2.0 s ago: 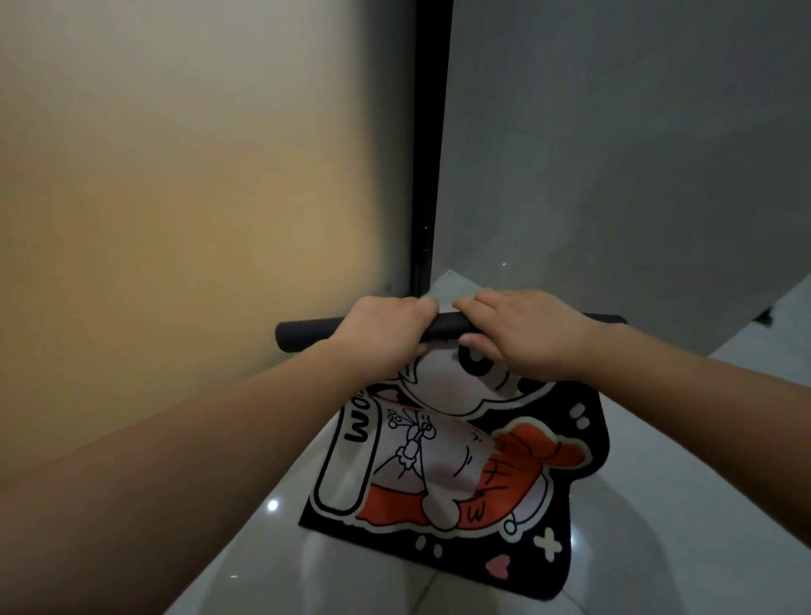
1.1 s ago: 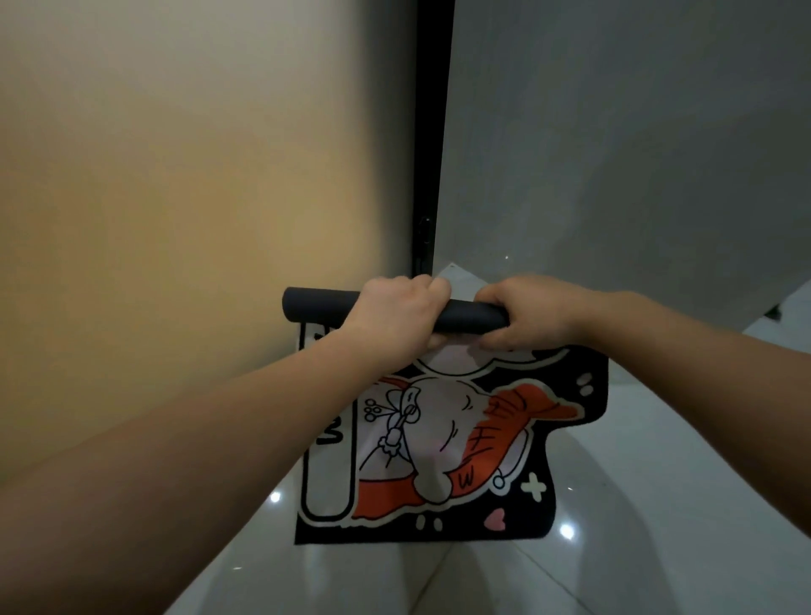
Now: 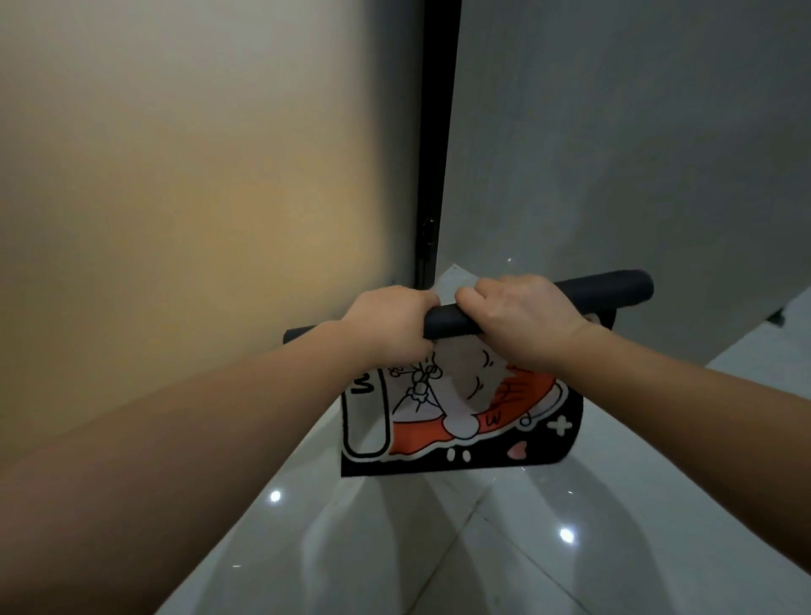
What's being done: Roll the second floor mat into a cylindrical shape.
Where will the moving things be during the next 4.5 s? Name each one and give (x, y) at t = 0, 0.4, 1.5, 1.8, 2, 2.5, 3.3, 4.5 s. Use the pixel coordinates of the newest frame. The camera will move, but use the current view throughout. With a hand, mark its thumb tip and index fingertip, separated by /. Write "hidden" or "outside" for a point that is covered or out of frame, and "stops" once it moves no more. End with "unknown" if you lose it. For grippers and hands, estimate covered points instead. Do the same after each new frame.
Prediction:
cartoon floor mat with dark gray backing: (459, 355) (450, 356) (457, 336) (453, 333) (447, 330) (454, 330) (452, 326) (450, 336)
left hand: (433, 336)/(434, 318) (434, 318)/(437, 299) (434, 351)/(439, 318) (428, 341)/(431, 321) (427, 313)/(432, 295) (429, 345)/(434, 319) (428, 343)/(429, 320) (430, 370)/(436, 328)
right hand: (487, 320)/(480, 309) (481, 362)/(473, 342) (487, 321)/(482, 311) (476, 328)/(472, 311) (475, 357)/(467, 324) (478, 324)/(474, 307) (481, 329)/(472, 308) (478, 339)/(470, 314)

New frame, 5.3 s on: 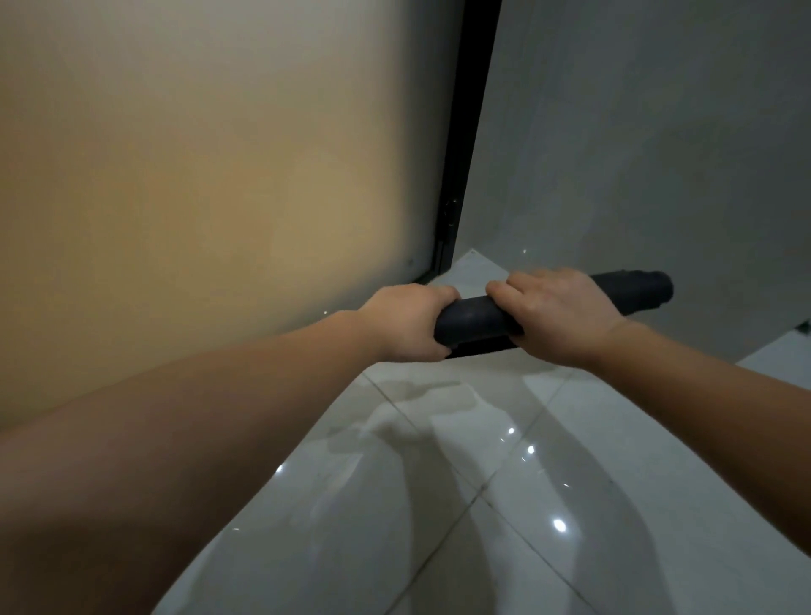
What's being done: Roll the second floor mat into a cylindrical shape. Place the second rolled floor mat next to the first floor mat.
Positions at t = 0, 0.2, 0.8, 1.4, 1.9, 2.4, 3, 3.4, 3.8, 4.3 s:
cartoon floor mat with dark gray backing: (471, 320) (459, 318) (466, 321) (509, 318) (496, 320) (477, 319) (414, 356) (294, 384) (202, 403) outside
left hand: (451, 342)/(455, 310) (435, 317)/(450, 290) (456, 330)/(460, 301) (500, 347)/(503, 306) (512, 365)/(490, 315) (492, 346)/(477, 302) (427, 387)/(426, 331) (328, 414)/(331, 354) (188, 462)/(203, 396) unknown
right hand: (510, 322)/(501, 298) (500, 355)/(490, 320) (519, 351)/(509, 315) (552, 308)/(540, 258) (480, 211)/(473, 211) (450, 276)/(445, 208) (436, 288)/(438, 260) (344, 296)/(342, 274) (242, 406)/(202, 378) outside

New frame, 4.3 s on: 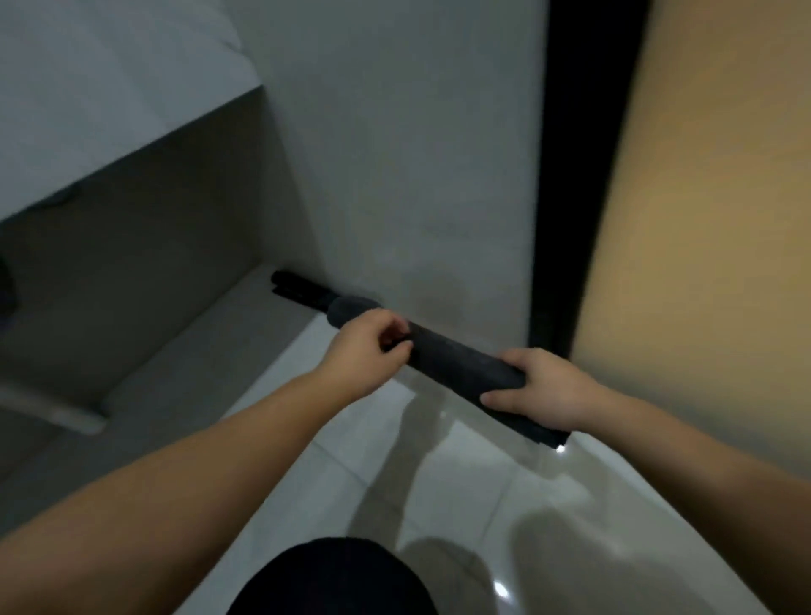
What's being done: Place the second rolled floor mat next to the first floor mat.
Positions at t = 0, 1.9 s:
cartoon floor mat with dark gray backing: (446, 363) (298, 305)
left hand: (405, 342)/(401, 336) (323, 315)/(317, 317)
right hand: (470, 395)/(477, 379) (344, 332)/(344, 337)

